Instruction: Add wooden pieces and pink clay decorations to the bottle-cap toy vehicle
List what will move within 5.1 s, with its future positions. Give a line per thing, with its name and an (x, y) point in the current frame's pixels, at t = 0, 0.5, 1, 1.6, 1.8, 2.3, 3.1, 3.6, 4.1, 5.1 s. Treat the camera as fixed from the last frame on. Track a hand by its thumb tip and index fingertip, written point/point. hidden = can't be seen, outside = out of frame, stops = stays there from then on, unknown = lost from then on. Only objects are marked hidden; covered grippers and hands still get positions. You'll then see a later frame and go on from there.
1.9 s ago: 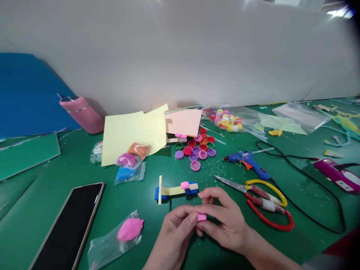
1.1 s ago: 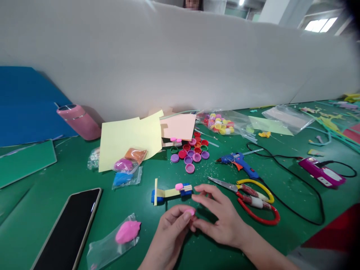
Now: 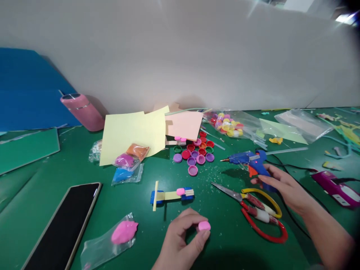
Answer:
small shaped pink clay piece: (204, 226) (199, 222) (194, 222) (189, 217) stops
blue hot glue gun: (253, 160) (245, 178) (232, 188) (225, 189) (225, 189) (223, 190) (228, 189) (222, 187) (229, 187) (229, 189)
left hand: (209, 232)/(212, 227) (201, 229)/(206, 218) (195, 228)/(200, 217) (188, 221)/(193, 214) stops
right hand: (259, 174)/(254, 170) (250, 197)/(251, 196) (241, 211)/(234, 192) (234, 209)/(227, 198) (233, 210)/(227, 196) (232, 207)/(227, 201) (237, 210)/(230, 196) (230, 206)/(226, 199) (238, 207)/(231, 195) (237, 209)/(231, 199)

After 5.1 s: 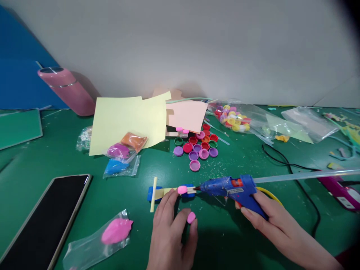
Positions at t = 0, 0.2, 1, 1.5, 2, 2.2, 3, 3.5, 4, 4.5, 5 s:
small shaped pink clay piece: (191, 218) (190, 217) (191, 217) (192, 217) (192, 217) (192, 217) (191, 217) (191, 217) (191, 217) (191, 218) (211, 237)
blue hot glue gun: (236, 188) (239, 188) (236, 190) (239, 190) (232, 192) (232, 191) (240, 192) (240, 192) (238, 189) (247, 168) (248, 162)
left hand: (189, 220)/(194, 213) (188, 221)/(193, 214) (188, 220)/(193, 214) (188, 220)/(194, 213) (190, 220)/(195, 212) (190, 220)/(194, 213) (188, 220)/(193, 213) (188, 220)/(193, 213) (188, 220)/(193, 212) (188, 220)/(192, 213) (210, 233)/(215, 247)
right hand: (245, 212)/(237, 199) (246, 211)/(238, 200) (245, 213)/(237, 203) (248, 213)/(240, 203) (242, 213)/(235, 208) (240, 211)/(235, 207) (246, 212)/(241, 209) (248, 214)/(242, 211) (245, 209)/(240, 204) (251, 180)/(249, 171) (257, 169)/(256, 161)

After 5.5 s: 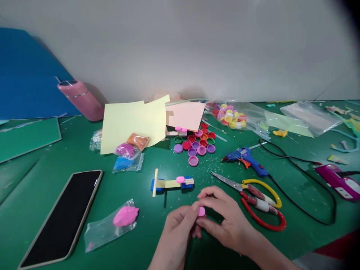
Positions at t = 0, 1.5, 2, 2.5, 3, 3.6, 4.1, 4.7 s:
small shaped pink clay piece: (201, 211) (200, 210) (200, 210) (199, 211) (203, 209) (198, 204) (196, 184) (189, 180)
left hand: (200, 202)/(205, 220) (204, 209)/(204, 214) (203, 209)/(203, 216) (204, 210)/(205, 216) (204, 204)/(205, 218) (202, 203)/(204, 209) (192, 198)/(194, 199) (181, 199)/(173, 186)
right hand: (200, 222)/(195, 208) (201, 226)/(195, 202) (201, 218)/(194, 206) (201, 221)/(193, 206) (200, 217)/(194, 204) (199, 213)/(194, 199) (197, 189)/(194, 181) (190, 185)/(187, 177)

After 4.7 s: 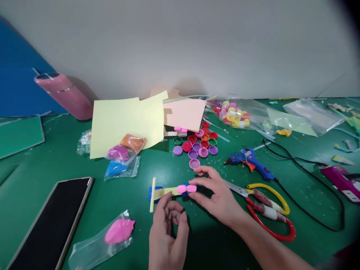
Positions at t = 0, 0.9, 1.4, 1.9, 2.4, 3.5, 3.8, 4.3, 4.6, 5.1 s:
right hand: (192, 194)/(189, 185) (193, 196)/(189, 182) (193, 193)/(187, 187) (199, 192)/(190, 182) (198, 202)/(189, 189) (204, 202)/(193, 191) (205, 194)/(196, 184) (199, 199)/(189, 188) (198, 200)/(190, 184) (191, 193)/(188, 175)

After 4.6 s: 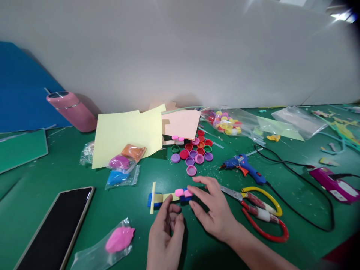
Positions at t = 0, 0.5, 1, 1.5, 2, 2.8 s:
right hand: (194, 203)/(187, 188) (188, 197)/(185, 180) (193, 206)/(184, 194) (195, 205)/(186, 193) (198, 204)/(189, 194) (201, 206)/(190, 194)

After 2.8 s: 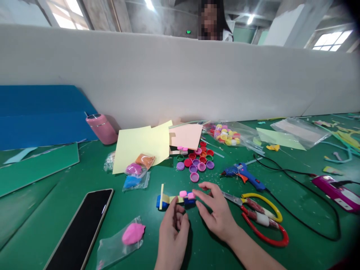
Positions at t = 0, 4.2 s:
clear bag of pink clay: (130, 236) (178, 247)
left hand: (186, 213)/(179, 199) (170, 255)/(174, 223)
right hand: (201, 203)/(193, 192) (187, 245)/(180, 238)

